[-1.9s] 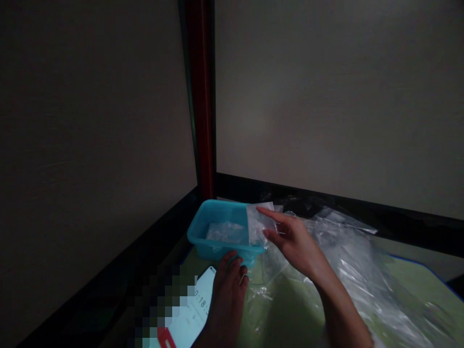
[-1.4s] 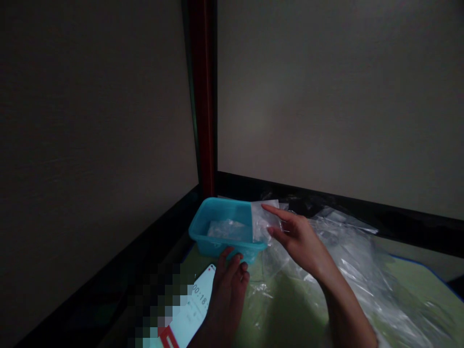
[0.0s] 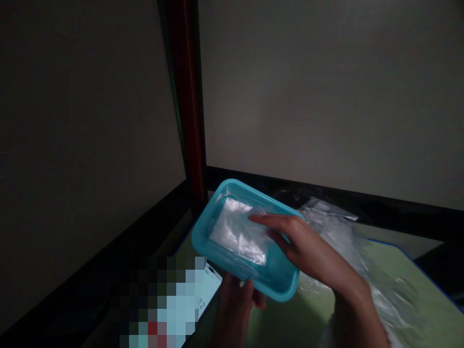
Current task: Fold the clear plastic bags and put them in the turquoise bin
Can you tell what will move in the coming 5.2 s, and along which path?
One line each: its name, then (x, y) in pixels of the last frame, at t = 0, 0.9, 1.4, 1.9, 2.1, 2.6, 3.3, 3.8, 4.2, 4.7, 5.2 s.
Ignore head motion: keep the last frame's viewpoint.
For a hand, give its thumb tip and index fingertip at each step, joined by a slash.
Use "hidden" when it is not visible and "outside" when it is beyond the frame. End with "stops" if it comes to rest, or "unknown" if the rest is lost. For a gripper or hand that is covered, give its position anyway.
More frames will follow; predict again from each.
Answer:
turquoise plastic bin: (246, 240) (253, 243) (254, 245) (249, 242) (248, 242) (243, 239) (246, 241) (256, 246) stops
small folded clear plastic bag: (253, 228) (253, 229) (253, 233) (249, 243) (248, 243) (235, 238) (228, 235) (231, 237) stops
left hand: (256, 277)/(248, 265) (261, 282)/(251, 262) (260, 282)/(251, 263) (258, 279)/(248, 262) (256, 277)/(247, 260) (254, 276)/(245, 257) (257, 281)/(252, 267) (265, 291)/(261, 284) (268, 290)/(262, 287) (269, 290)/(263, 284) (263, 289)/(261, 279)
right hand: (270, 232)/(247, 218) (272, 244)/(250, 211) (261, 231)/(262, 219) (259, 241)/(250, 246) (253, 242)/(248, 248) (245, 244)/(234, 219) (235, 248)/(232, 219) (228, 252)/(229, 218) (224, 249)/(226, 222) (231, 245)/(228, 226) (236, 237)/(229, 232)

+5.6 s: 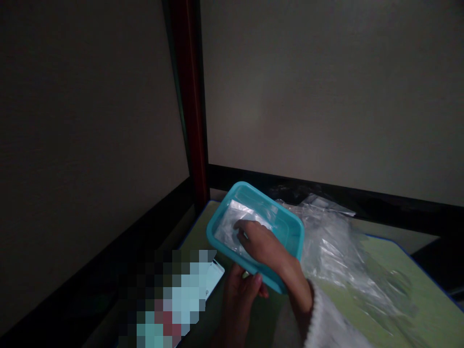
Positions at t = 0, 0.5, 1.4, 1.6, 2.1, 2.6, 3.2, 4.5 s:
right hand: (240, 235)/(234, 230) (241, 235)/(231, 226) (251, 224)/(236, 211) (249, 224)/(232, 211) (249, 221)/(235, 213) (250, 221)/(232, 212) (249, 224)/(227, 214) (246, 235)/(229, 224)

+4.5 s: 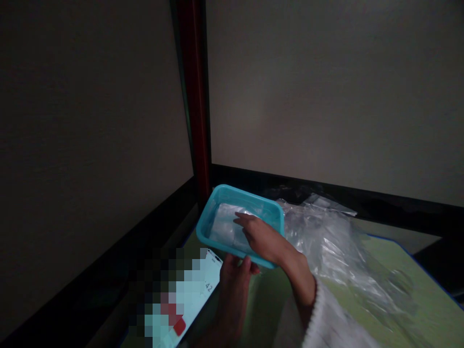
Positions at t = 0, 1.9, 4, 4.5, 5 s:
small folded clear plastic bag: (229, 227) (229, 227) (239, 228) stops

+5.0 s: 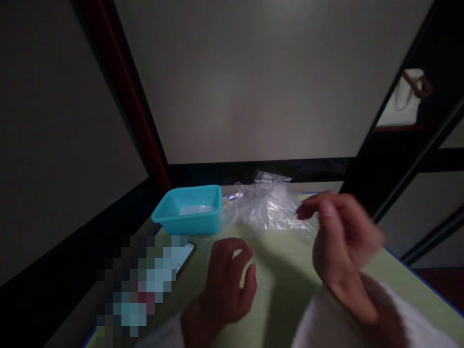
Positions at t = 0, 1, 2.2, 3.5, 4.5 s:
glove-shaped clear plastic bag: hidden (282, 213) (276, 215) (257, 271) (274, 289)
left hand: (245, 258)/(251, 250) (234, 241)/(237, 233) (247, 259)/(254, 256) (264, 287)/(273, 278) (279, 342)/outside
right hand: (299, 212)/(288, 216) (281, 239)/(271, 223) (293, 221)/(291, 223) (271, 321)/(278, 324) (326, 283)/(317, 274)

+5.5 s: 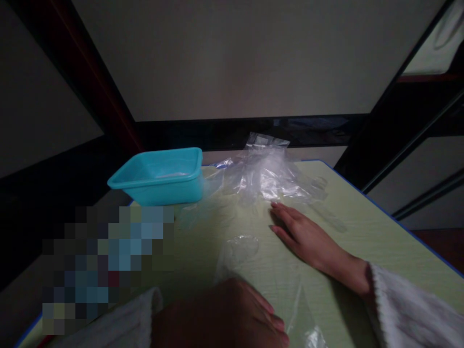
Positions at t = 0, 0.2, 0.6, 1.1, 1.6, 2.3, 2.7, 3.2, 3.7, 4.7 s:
left hand: outside outside outside (283, 329)/(293, 316) (276, 337)/(278, 279) (233, 248)/(236, 226) (202, 228)/(219, 205) (264, 291)/(275, 275) outside/(305, 318) outside/(305, 330)
right hand: (272, 228)/(267, 213) (274, 228)/(265, 215) (270, 248)/(250, 245) (263, 256)/(248, 231) (263, 249)/(255, 222) (266, 246)/(257, 220) (268, 242)/(259, 223) (271, 249)/(249, 238) (265, 270)/(242, 257) (261, 274)/(240, 248)

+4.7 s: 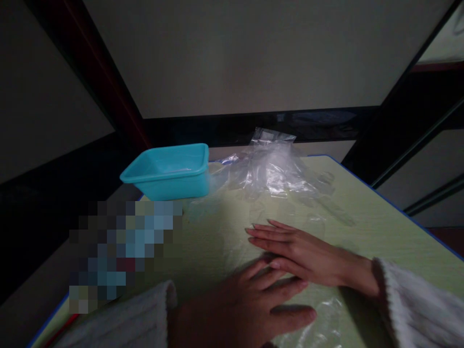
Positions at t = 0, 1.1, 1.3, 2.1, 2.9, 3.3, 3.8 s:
glove-shaped clear plastic bag: (276, 269) (275, 272) (275, 273) (273, 273) (265, 274) (265, 275) (260, 272)
right hand: (268, 264)/(247, 241) (272, 232)/(260, 209) (279, 222)/(266, 202) (273, 235)/(266, 211) (280, 228)/(267, 209) (287, 226)/(277, 202) outside

